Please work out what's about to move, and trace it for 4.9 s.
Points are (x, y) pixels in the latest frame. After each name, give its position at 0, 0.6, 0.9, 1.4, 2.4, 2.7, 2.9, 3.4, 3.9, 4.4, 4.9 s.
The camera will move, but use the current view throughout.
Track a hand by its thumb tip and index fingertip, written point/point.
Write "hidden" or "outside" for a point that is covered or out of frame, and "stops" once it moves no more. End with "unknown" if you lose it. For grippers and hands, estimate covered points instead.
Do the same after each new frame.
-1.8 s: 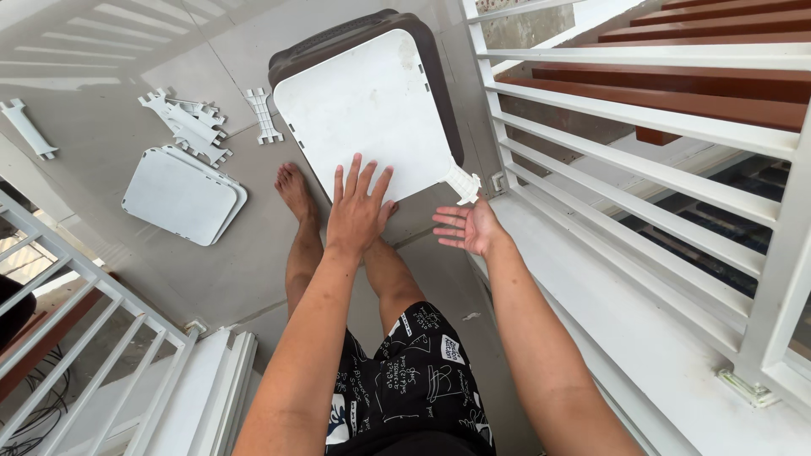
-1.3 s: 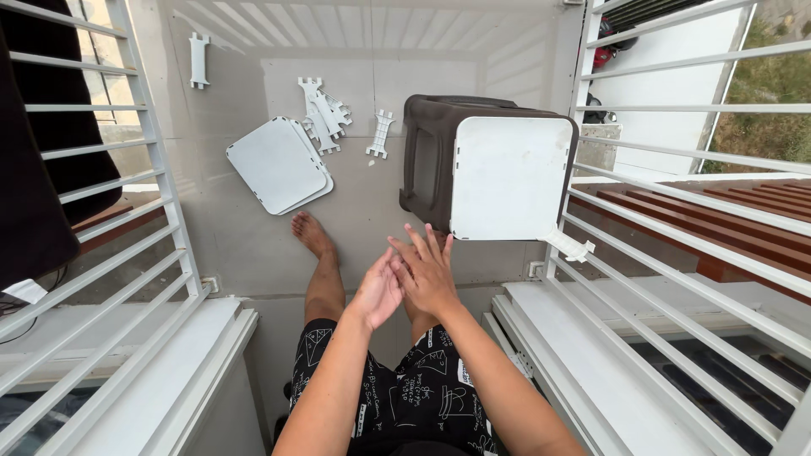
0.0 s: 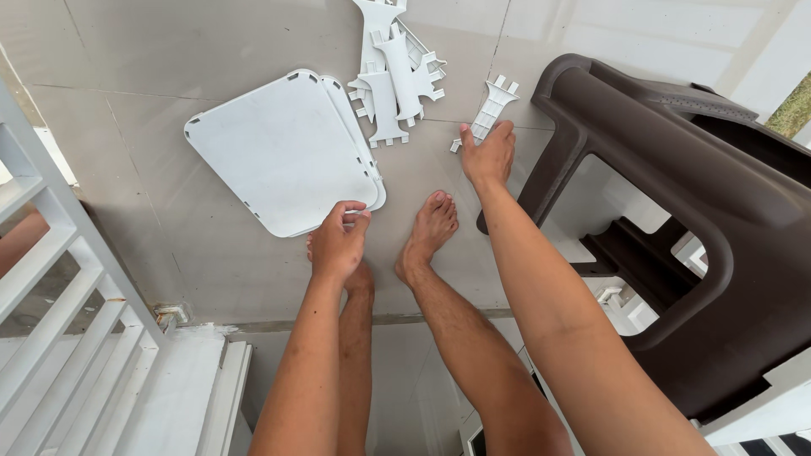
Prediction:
white square plastic shelf panel: (779, 408) (779, 408) (779, 408) (779, 408) (779, 408) (779, 408) (779, 408) (779, 408) (779, 408) (779, 408) outside
white plastic shelf leg: (489, 111) (452, 187) (505, 362) outside outside outside outside outside outside outside outside
left hand: (366, 216)/(362, 212) (395, 258)/(384, 244) outside/(450, 408) outside outside outside outside outside outside outside outside
right hand: (462, 130)/(494, 128) (449, 204)/(442, 190) (520, 445)/(506, 382) outside outside outside outside outside outside outside outside

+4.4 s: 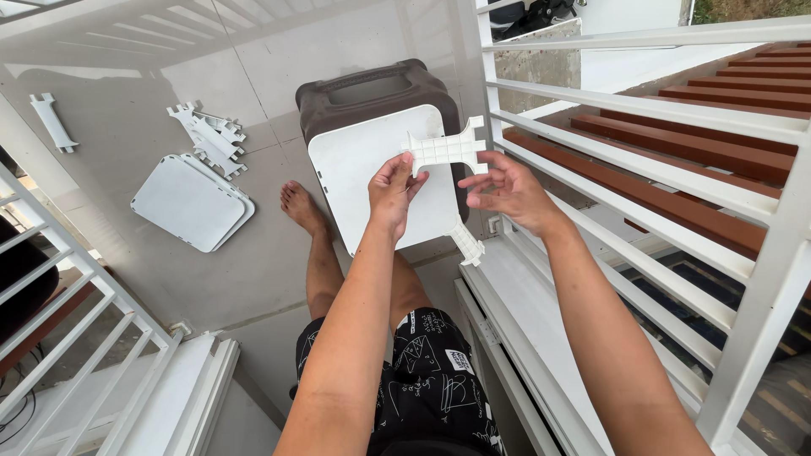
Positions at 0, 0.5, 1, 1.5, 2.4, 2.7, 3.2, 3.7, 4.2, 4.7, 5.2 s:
white square plastic shelf panel: (378, 171) (380, 185) (384, 189) (386, 189) (385, 187) (383, 184) (389, 183) (405, 177) (377, 192) stops
white plastic shelf leg: (446, 149) (476, 166) (471, 172) (463, 173) (460, 175) (456, 161) (470, 144) stops
left hand: (411, 156)/(419, 160) (434, 191)/(427, 145) (429, 208)/(431, 142) (430, 207)/(431, 141) (431, 207)/(432, 141) (414, 188)/(397, 150) (371, 227)/(326, 214) (361, 231)/(328, 220) (293, 309)/(299, 306) (117, 339)/(133, 344) (145, 276)/(153, 278)
right hand: (473, 189)/(473, 163) (459, 158)/(456, 163) (455, 161)/(457, 170) (447, 158)/(451, 168) (446, 160)/(452, 169) (442, 189)/(465, 166) (459, 195)/(452, 189) (495, 183)/(483, 184) (362, 297)/(364, 296) (157, 314)/(173, 314) (198, 228)/(205, 226)

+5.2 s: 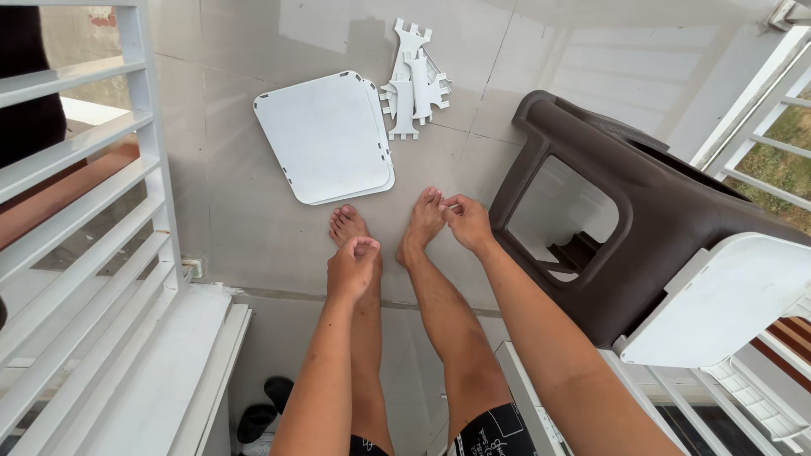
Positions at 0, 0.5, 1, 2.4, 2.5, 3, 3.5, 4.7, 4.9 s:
white plastic shelf leg: (419, 86) (440, 93) (422, 174) (508, 224) (503, 203) (520, 208) (557, 244) (574, 289) (569, 308)
white plastic shelf leg: (403, 110) (403, 110) (390, 125) (389, 102) stops
left hand: (376, 243)/(371, 244) (382, 196)/(380, 200) (393, 199)/(387, 199) outside/(537, 426) (518, 427)/(540, 395) (584, 440)/(571, 412) outside/(631, 452) outside outside
right hand: (441, 209)/(443, 208) (429, 112)/(451, 97) (430, 182)/(422, 178) (563, 417)/(566, 362) unknown

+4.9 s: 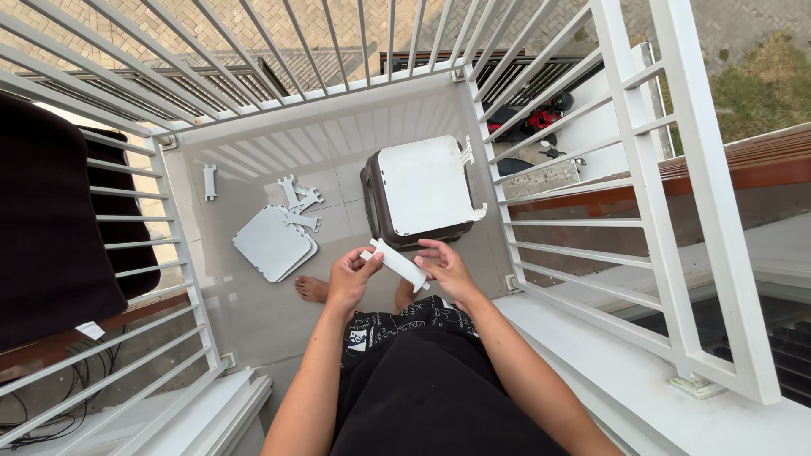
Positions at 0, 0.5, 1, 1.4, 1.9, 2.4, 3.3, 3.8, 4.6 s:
white plastic shelf leg: (399, 263) (404, 267) (403, 266) (405, 287) (408, 265) (423, 261) (411, 272) (417, 260) (408, 262)
left hand: (379, 255)/(380, 252) (378, 247)/(388, 244) (394, 283)/(395, 280) (396, 277)/(395, 282) (396, 249)/(398, 254) (414, 251)/(414, 254) (403, 258)/(401, 258) (394, 235)/(392, 240) (398, 230)/(393, 234)
right hand: (417, 261)/(419, 247) (410, 272)/(405, 270) (412, 267)/(412, 266) (413, 293)/(413, 277) (407, 276)/(410, 281) (428, 271)/(429, 264) (429, 263)/(416, 244) (420, 252)/(412, 240) (412, 256)/(407, 243)

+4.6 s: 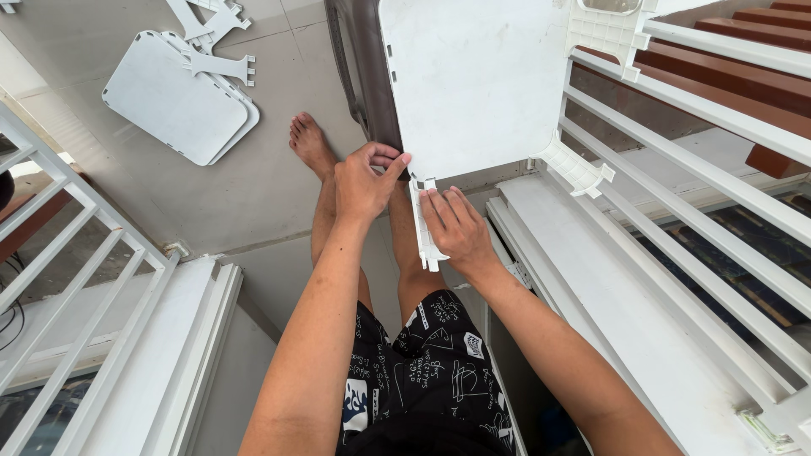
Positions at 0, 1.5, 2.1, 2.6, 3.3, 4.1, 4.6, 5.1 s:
white plastic shelf leg: (426, 224) (427, 218) (425, 206) stops
left hand: (407, 157)/(396, 158) (406, 159)/(397, 161) (406, 160)/(397, 162) (415, 169)/(400, 172) (417, 171)/(404, 177) (418, 174)/(404, 189) (414, 166)/(405, 171) (416, 166)/(407, 178)
right hand: (431, 210)/(423, 191) (433, 219)/(426, 190) (427, 209)/(424, 183) (445, 185)/(445, 193) (439, 184)/(428, 189) (434, 186)/(423, 198) (423, 180)/(420, 193) (424, 180)/(424, 195)

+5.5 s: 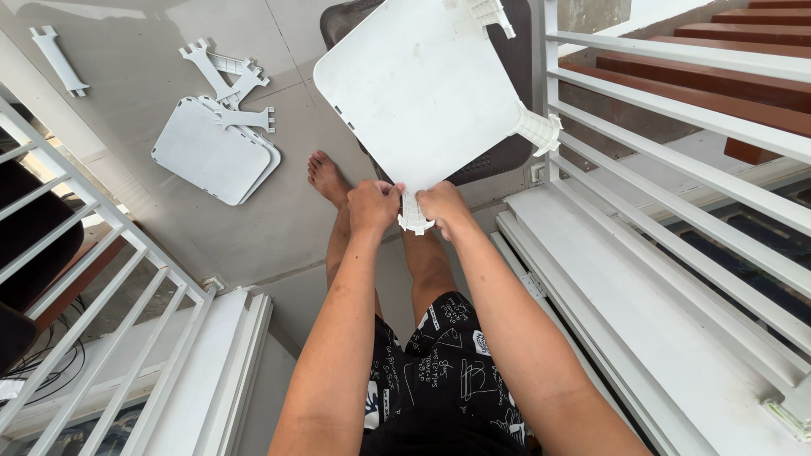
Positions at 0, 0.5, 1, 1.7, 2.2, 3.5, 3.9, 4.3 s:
white square plastic shelf panel: (418, 86) (420, 91) (420, 90) (417, 83) (416, 92) (437, 103) (435, 106) (445, 113)
white plastic shelf leg: (537, 129) (537, 129) (537, 129) (537, 129) (537, 129) (544, 170) (536, 170) (533, 177)
white plastic shelf leg: (413, 213) (428, 217) (429, 216) (432, 206) (445, 211) (407, 51) stops
left hand: (401, 186)/(395, 197) (409, 191)/(404, 202) (411, 189)/(403, 201) (413, 190)/(403, 185) (422, 194)/(414, 187) (388, 181)/(377, 171) (376, 182)/(362, 178) (326, 253)/(332, 263)
right hand: (419, 195)/(417, 205) (427, 198)/(424, 207) (431, 192)/(429, 210) (440, 190)/(437, 182) (447, 188)/(442, 183) (537, 139)/(528, 129) (547, 154)/(533, 152) (403, 245)/(406, 245)

